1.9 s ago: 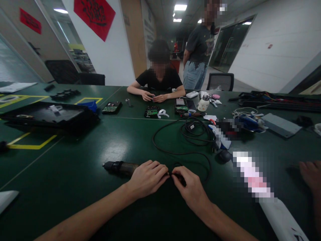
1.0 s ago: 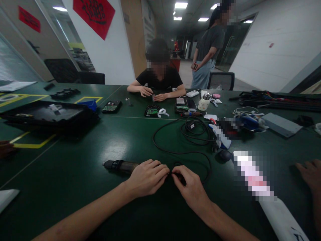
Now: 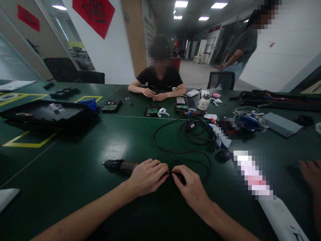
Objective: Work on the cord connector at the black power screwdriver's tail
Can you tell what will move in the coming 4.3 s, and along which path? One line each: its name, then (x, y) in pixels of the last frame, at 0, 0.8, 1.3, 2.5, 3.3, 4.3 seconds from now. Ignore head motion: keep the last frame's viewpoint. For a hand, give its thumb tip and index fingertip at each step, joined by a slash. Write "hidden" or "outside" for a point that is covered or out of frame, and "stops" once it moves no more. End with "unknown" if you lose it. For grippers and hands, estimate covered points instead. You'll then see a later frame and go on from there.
black power screwdriver: (130, 167) (130, 167) (130, 167) (129, 167) (99, 160) (106, 154)
black power cord: (193, 151) (193, 151) (193, 151) (192, 151) (173, 154) (173, 154)
left hand: (167, 176)/(168, 170) (167, 177)/(169, 170) (167, 175)/(167, 170) (167, 176)/(168, 170) (131, 162)/(139, 158) (137, 162)/(137, 159)
right hand: (175, 174)/(172, 173) (175, 175)/(172, 173) (175, 175)/(172, 173) (175, 174)/(172, 173) (176, 175)/(174, 167) (171, 181)/(166, 173)

